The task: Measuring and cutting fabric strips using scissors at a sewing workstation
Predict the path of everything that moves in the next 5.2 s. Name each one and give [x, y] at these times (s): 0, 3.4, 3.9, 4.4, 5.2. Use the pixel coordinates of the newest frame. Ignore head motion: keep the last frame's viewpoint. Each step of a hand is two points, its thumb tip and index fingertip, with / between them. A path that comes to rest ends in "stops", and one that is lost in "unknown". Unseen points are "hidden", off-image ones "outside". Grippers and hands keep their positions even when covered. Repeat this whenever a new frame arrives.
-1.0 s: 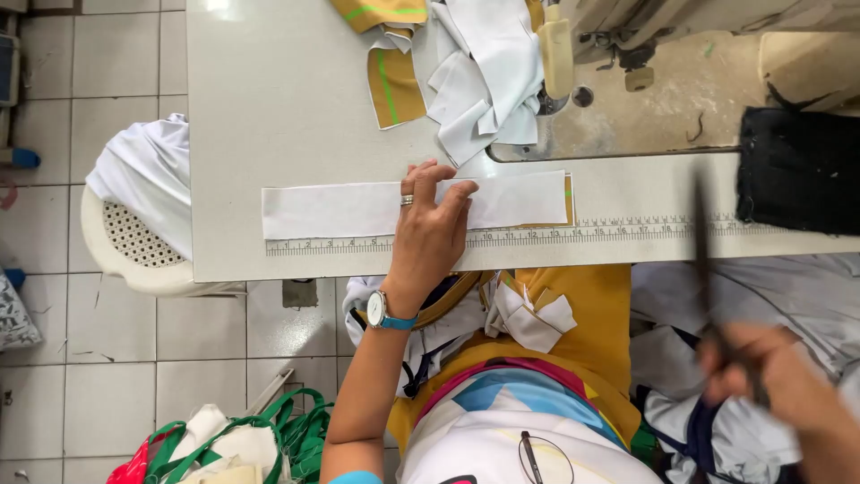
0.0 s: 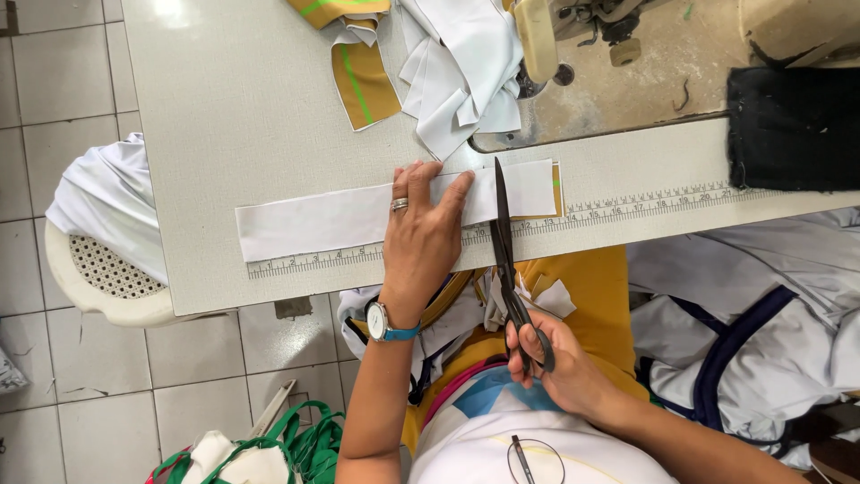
black scissors: [508, 276] hidden [794, 105] stops
white and mustard fabric strip: [343, 8] outside [21, 111] outside [390, 251]
left hand: [446, 201]/[467, 175] outside unknown

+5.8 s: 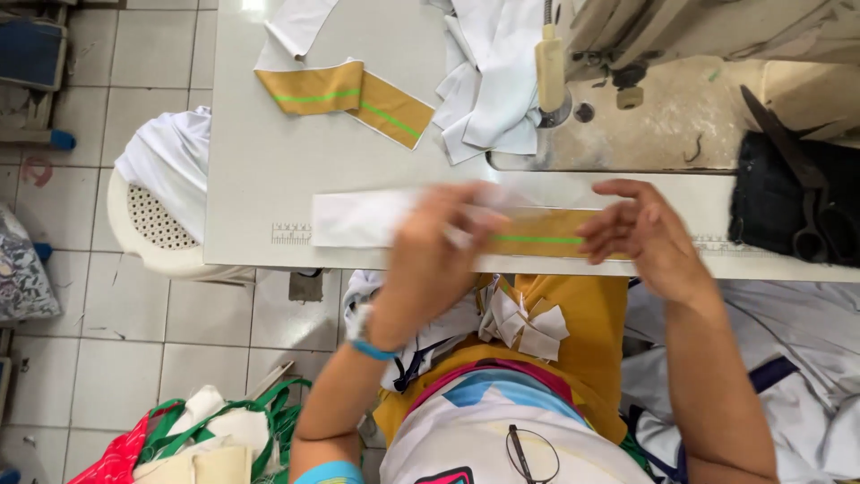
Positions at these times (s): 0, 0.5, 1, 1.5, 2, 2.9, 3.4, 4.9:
white and mustard fabric strip: [477, 225] [492, 230] [505, 224] [506, 226] [498, 228] [515, 225] [537, 221] [441, 208]
left hand: [472, 215]/[465, 194] [370, 214]/[348, 205] [356, 206]/[346, 211] [365, 208]/[348, 200] [356, 214]/[347, 208] [369, 208]/[351, 197] [374, 212]/[370, 212] [279, 201]/[245, 194]
right hand: [649, 211]/[601, 190] [602, 237]/[607, 196] [622, 218]/[638, 190] [628, 220]/[641, 193] [653, 226]/[658, 216] [682, 224]/[685, 219] [709, 215]/[711, 209] [544, 234]/[513, 221]

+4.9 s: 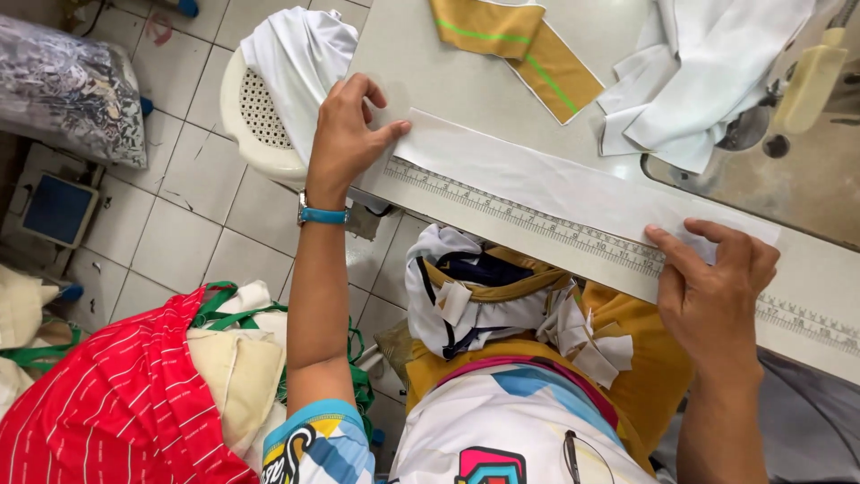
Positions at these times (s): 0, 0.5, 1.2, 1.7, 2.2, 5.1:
black scissors: hidden hidden outside [669, 403] [611, 301] outside
left hand: [409, 128]/[381, 110] [410, 126]/[383, 107] [610, 190]/[616, 180] [601, 193]/[633, 184] [594, 198]/[635, 182] [567, 51]/[553, 25]

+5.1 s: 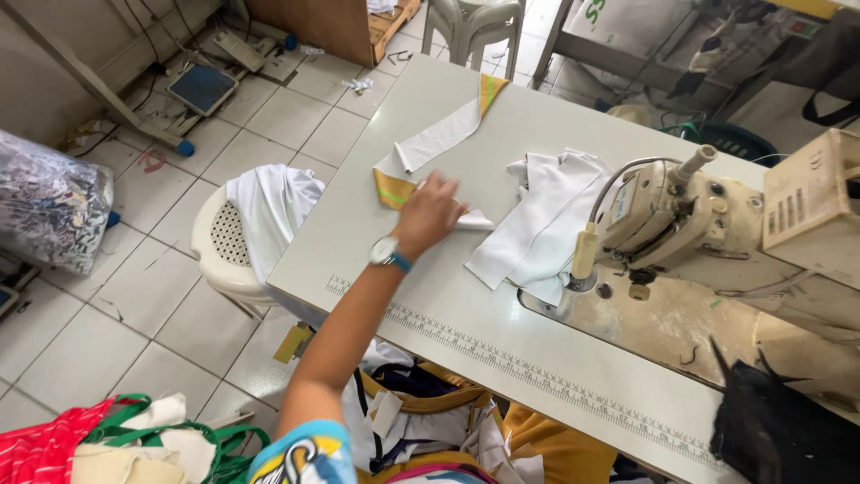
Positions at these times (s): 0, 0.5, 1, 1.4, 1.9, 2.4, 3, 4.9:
white and mustard fabric strip: [410, 168] [399, 233] [390, 416] [434, 371] [419, 314] [520, 365] [532, 354] [468, 302]
left hand: [463, 212]/[453, 196] [343, 329]/[350, 318] [225, 318]/[216, 298] [212, 208]/[223, 206] [221, 187]/[239, 184] [476, 329]/[474, 299] [418, 304]/[413, 304] [360, 255]/[339, 230]

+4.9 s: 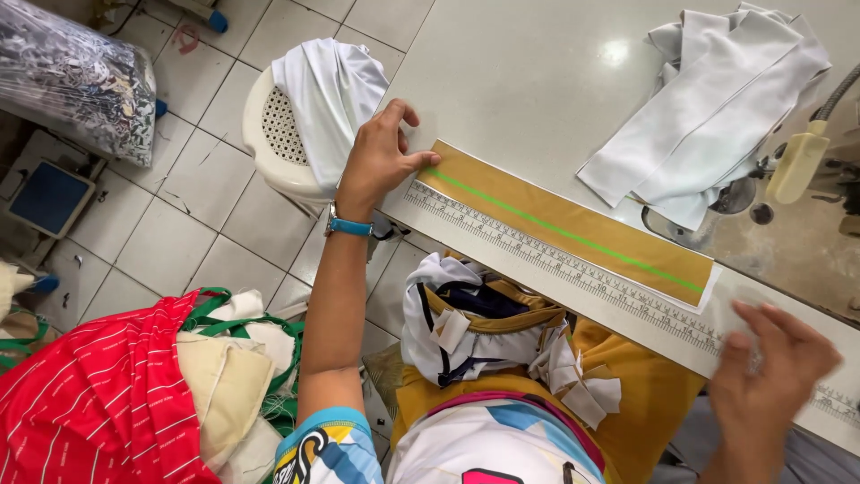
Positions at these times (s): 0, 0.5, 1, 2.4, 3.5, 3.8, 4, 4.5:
black scissors: hidden hidden outside [595, 336] [636, 363] [782, 416] outside outside
white and mustard fabric strip: [564, 223] [566, 226] [555, 222] [536, 227] [542, 225] [527, 211] stops
small mustard fabric offcut: hidden hidden hidden hidden hidden [730, 350] [640, 372] [583, 385]
left hand: [440, 162]/[416, 130] [442, 160]/[420, 128] [587, 222]/[593, 206] [587, 243]/[629, 232] [619, 255]/[649, 243] [718, 436]/[725, 354] [627, 397]/[659, 388] [588, 367]/[598, 359]

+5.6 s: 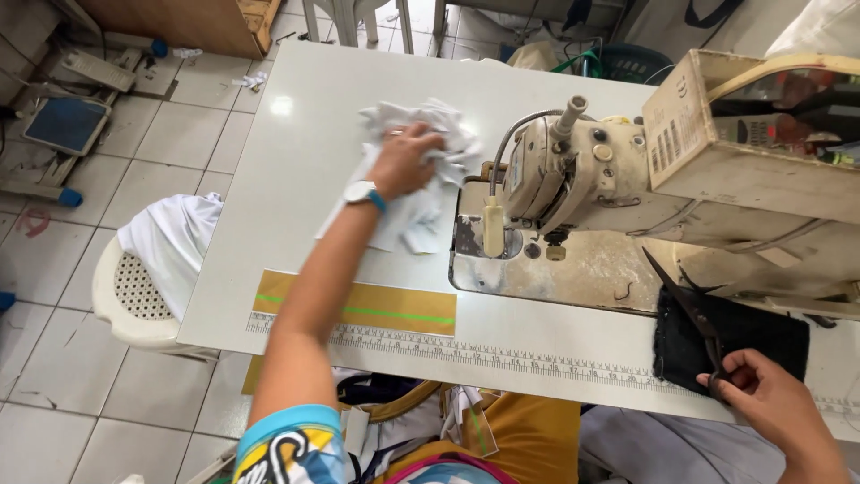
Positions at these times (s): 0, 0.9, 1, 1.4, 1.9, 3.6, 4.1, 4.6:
white and mustard fabric strip: [360, 304] [351, 301] [349, 303] [381, 315] [349, 301] [417, 307] stops
pile of white fabric strips: [407, 172] [316, 158] stops
left hand: [434, 162]/[443, 150] [385, 269]/[393, 269] [399, 286]/[394, 267] [438, 321]/[439, 318] [202, 205]/[180, 192] [477, 387]/[473, 374] [468, 290]/[472, 274] [486, 241]/[497, 261]
right hand: [710, 380]/[726, 379] [712, 377]/[722, 366] [665, 369]/[670, 358] [486, 361]/[497, 318] [490, 385]/[484, 394] [431, 337]/[475, 329] [526, 356]/[522, 354] [521, 352]/[519, 354]

